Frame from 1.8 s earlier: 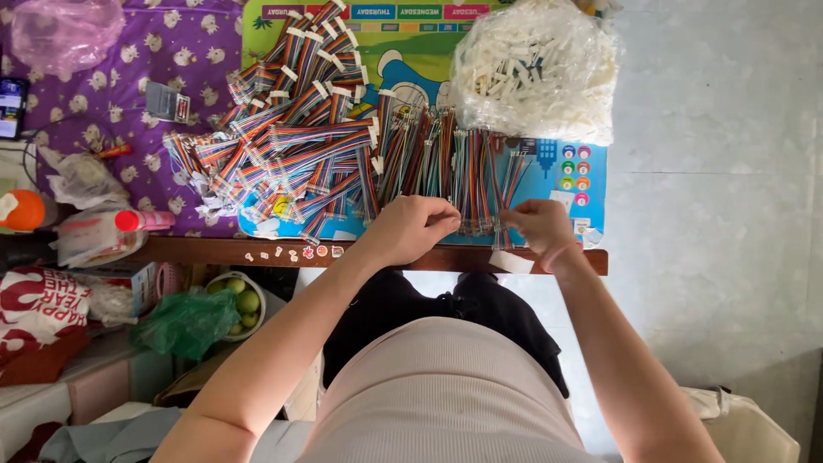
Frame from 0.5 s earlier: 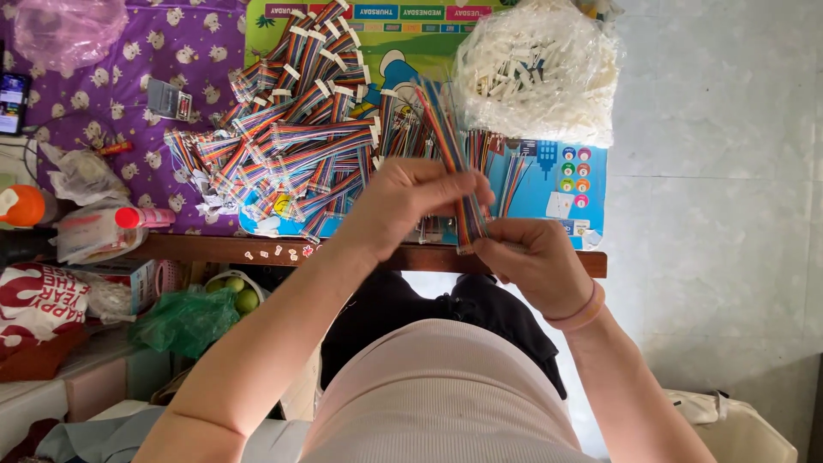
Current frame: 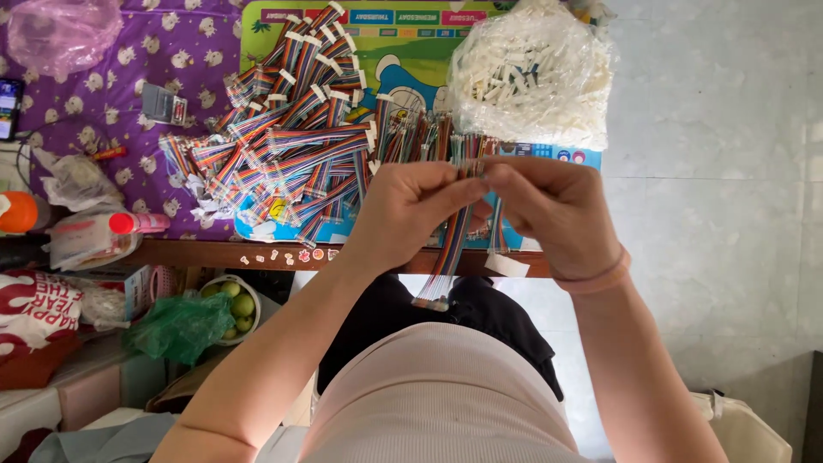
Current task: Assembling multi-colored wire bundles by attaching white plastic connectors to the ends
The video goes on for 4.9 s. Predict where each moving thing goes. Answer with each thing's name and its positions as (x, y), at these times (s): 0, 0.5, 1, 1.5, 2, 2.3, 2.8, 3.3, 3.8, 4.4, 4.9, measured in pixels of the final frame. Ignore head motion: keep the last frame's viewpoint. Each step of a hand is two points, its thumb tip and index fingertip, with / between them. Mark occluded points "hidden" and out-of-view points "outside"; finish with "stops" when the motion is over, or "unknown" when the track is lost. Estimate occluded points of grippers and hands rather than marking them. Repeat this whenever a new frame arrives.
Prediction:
multi-colored wire bundle: (453, 240) (450, 252) (447, 249) (436, 262) (394, 241) (398, 261) (401, 266) (397, 257) (388, 254) (394, 250) (393, 248)
white plastic connector: hidden hidden hidden hidden hidden (470, 218) (465, 229) (462, 226) (470, 240) (471, 240) (477, 242)
handful of white connectors: hidden hidden hidden hidden (489, 223) (477, 225) (483, 242) (489, 261) hidden hidden hidden
left hand: (492, 185)/(473, 224) (491, 208)/(487, 223) (486, 203)/(484, 218) (482, 210)/(480, 222) (440, 195)/(441, 210) (458, 232)/(449, 248) (460, 243)/(453, 259) (461, 236)/(459, 251) (456, 254)/(447, 259) (456, 253)/(452, 261) (461, 251)/(457, 259)
right hand: (493, 171)/(479, 169) (479, 177)/(471, 175) (489, 181)/(472, 172) (471, 173)/(458, 173) (489, 205)/(465, 182) (479, 210)/(458, 194) (464, 208)/(456, 200) (466, 229)/(458, 219) (478, 242)/(470, 235) (483, 243)/(470, 233) (486, 242)/(473, 232)

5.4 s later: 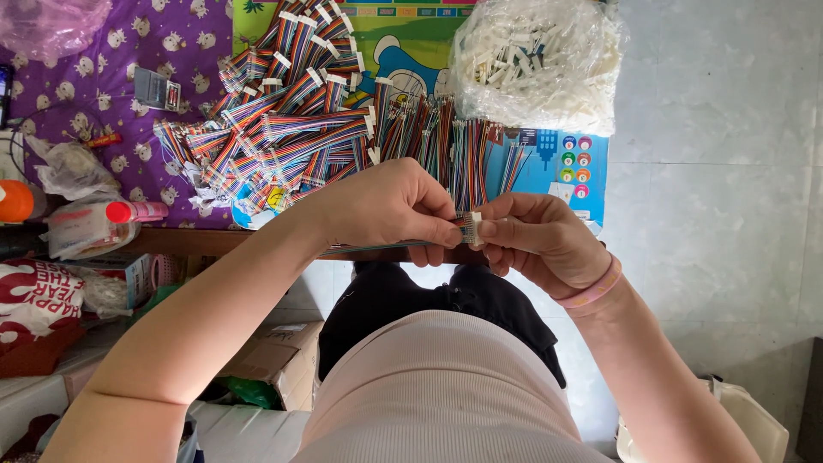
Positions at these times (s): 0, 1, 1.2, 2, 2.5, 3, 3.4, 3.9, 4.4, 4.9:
multi-colored wire bundle: (396, 242) (394, 249) (396, 246) (395, 252) (396, 235) (397, 230) (397, 208) (397, 199) (397, 210) (355, 140)
white plastic connector: (476, 230) (475, 235) (477, 234) (466, 237) (467, 227) (467, 220) (469, 203) (476, 200) (470, 205) (395, 108)
handful of white connectors: hidden hidden hidden (506, 232) (504, 227) (501, 219) (504, 209) (504, 206) (527, 199) (546, 194)
left hand: (459, 243)/(458, 251) (461, 247)/(459, 257) (462, 246)/(460, 256) (459, 247)/(458, 259) (445, 231)/(442, 253) (447, 225)/(437, 250) (447, 208)/(436, 228) (460, 201)/(456, 193) (460, 216)/(446, 221) (389, 134)/(390, 113)
right hand: (485, 232)/(475, 223) (479, 237)/(473, 229) (482, 235)/(478, 227) (469, 247)/(465, 237) (475, 235)/(469, 230) (467, 233)/(464, 225) (468, 215)/(470, 207) (476, 208)/(477, 203) (474, 210)/(470, 207) (539, 171)/(534, 136)

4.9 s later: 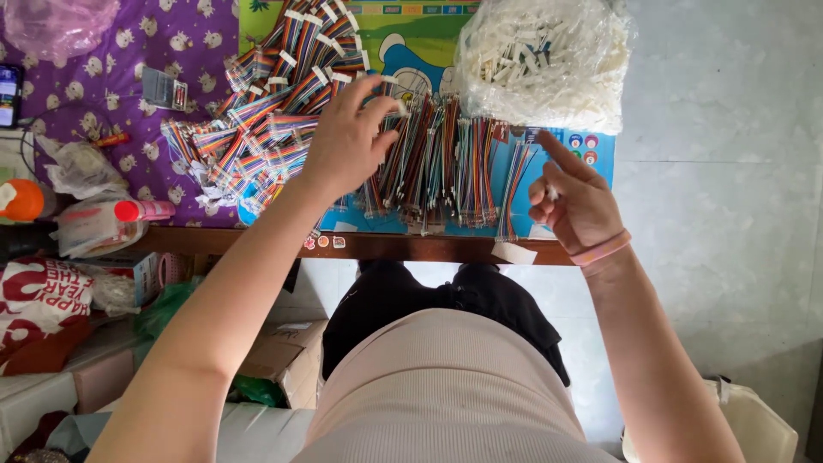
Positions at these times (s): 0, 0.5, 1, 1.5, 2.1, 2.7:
multi-colored wire bundle: (512, 190) (501, 187) (505, 190) (507, 164) (475, 119) (451, 151)
handful of white connectors: (552, 193) (540, 203) (526, 214) (512, 226) (518, 230) (524, 235)
left hand: (394, 133)/(395, 112) (465, 209)/(463, 210) (477, 226)/(474, 226) (499, 180)/(508, 193) (505, 194)/(518, 198) (469, 158)/(486, 172)
right hand: (545, 170)/(540, 135) (487, 236)/(517, 237) (498, 239)/(513, 241) (506, 191)/(497, 218) (495, 219)/(497, 238) (491, 234)/(500, 260)

